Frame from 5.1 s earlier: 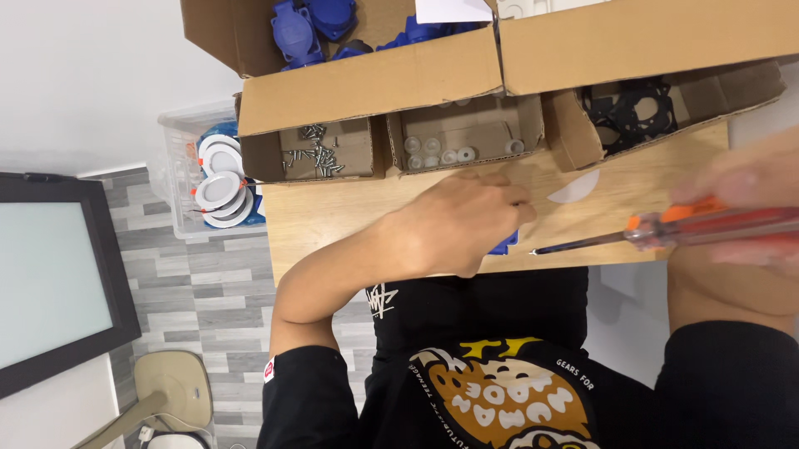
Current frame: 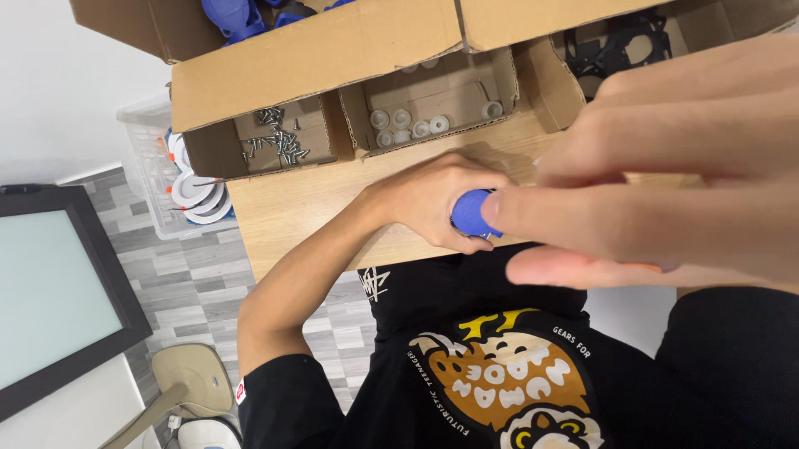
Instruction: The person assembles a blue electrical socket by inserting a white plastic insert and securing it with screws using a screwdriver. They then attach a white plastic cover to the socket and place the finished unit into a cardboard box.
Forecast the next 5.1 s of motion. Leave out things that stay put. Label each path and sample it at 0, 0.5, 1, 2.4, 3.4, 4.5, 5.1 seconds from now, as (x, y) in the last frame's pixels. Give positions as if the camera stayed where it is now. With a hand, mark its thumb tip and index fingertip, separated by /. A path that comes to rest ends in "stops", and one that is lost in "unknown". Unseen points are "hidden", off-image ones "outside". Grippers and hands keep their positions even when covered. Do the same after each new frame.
orange-handled screwdriver: hidden (637, 243) (556, 221) (591, 248) outside (662, 133) (640, 163)
blue socket with white housing: (474, 213) (477, 214) (477, 214) (463, 211) (496, 256) (445, 118) (430, 170)
left hand: (491, 251)/(508, 213) (490, 253)/(511, 213) (490, 257)/(515, 211) (467, 233)/(499, 212) (521, 322)/(516, 209) (441, 265)/outside unknown

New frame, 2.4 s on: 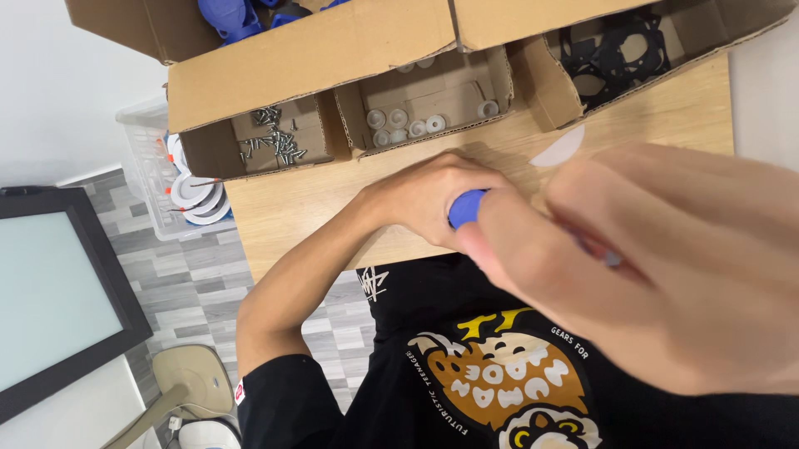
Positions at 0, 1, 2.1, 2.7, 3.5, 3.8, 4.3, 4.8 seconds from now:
orange-handled screwdriver: (593, 247) outside (678, 127) (654, 157) (770, 118) (720, 214) (741, 144) (772, 261)
blue socket with white housing: (467, 210) (504, 254) (459, 112) (443, 165) (514, 162) (476, 176) (477, 188) (438, 205)
left hand: (471, 232)/(503, 211) (528, 320)/(524, 206) (454, 260)/outside unknown
right hand: (652, 261)/(667, 254) outside/(762, 69) (508, 174)/outside (521, 214)/(550, 67) (588, 249)/(598, 19) (580, 235)/(589, 113) (561, 251)/(604, 5) (553, 295)/(632, 76)

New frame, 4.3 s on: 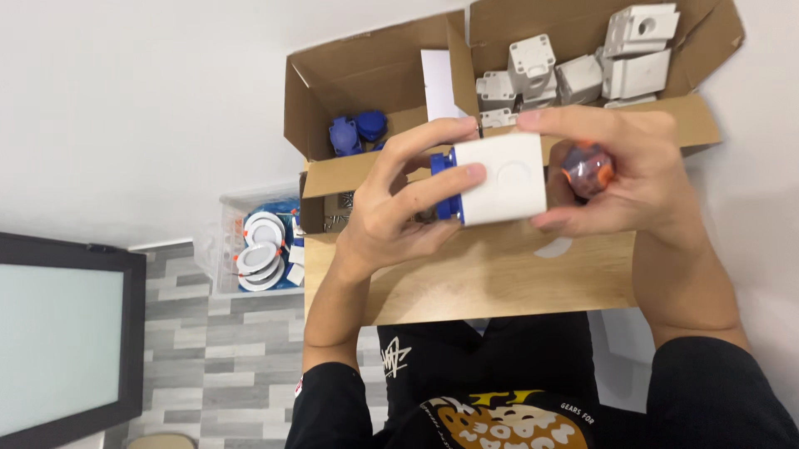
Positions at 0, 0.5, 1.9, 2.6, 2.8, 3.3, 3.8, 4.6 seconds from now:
orange-handled screwdriver: (587, 168) (592, 196) (551, 205) (536, 218) (475, 263) (470, 278) (489, 273) (493, 262)
blue socket with white housing: (491, 180) (477, 171) (475, 177) (356, 174) (285, 211) (155, 271) (297, 244) hidden
left hand: (465, 193)/(474, 168) (473, 205)/(469, 160) (484, 227)/(457, 135) (355, 212)/(323, 133) (312, 252)/(228, 209) (136, 292)/(156, 250) (292, 240)/(289, 239) (378, 97)/(365, 77)
right hand: (530, 224)/(533, 123) (525, 237)/(532, 132) (511, 207)/(514, 164) (509, 252)/(494, 183) (470, 277)/(446, 252) (449, 296)/(440, 281) (473, 282)/(467, 269) (468, 287)/(467, 267)

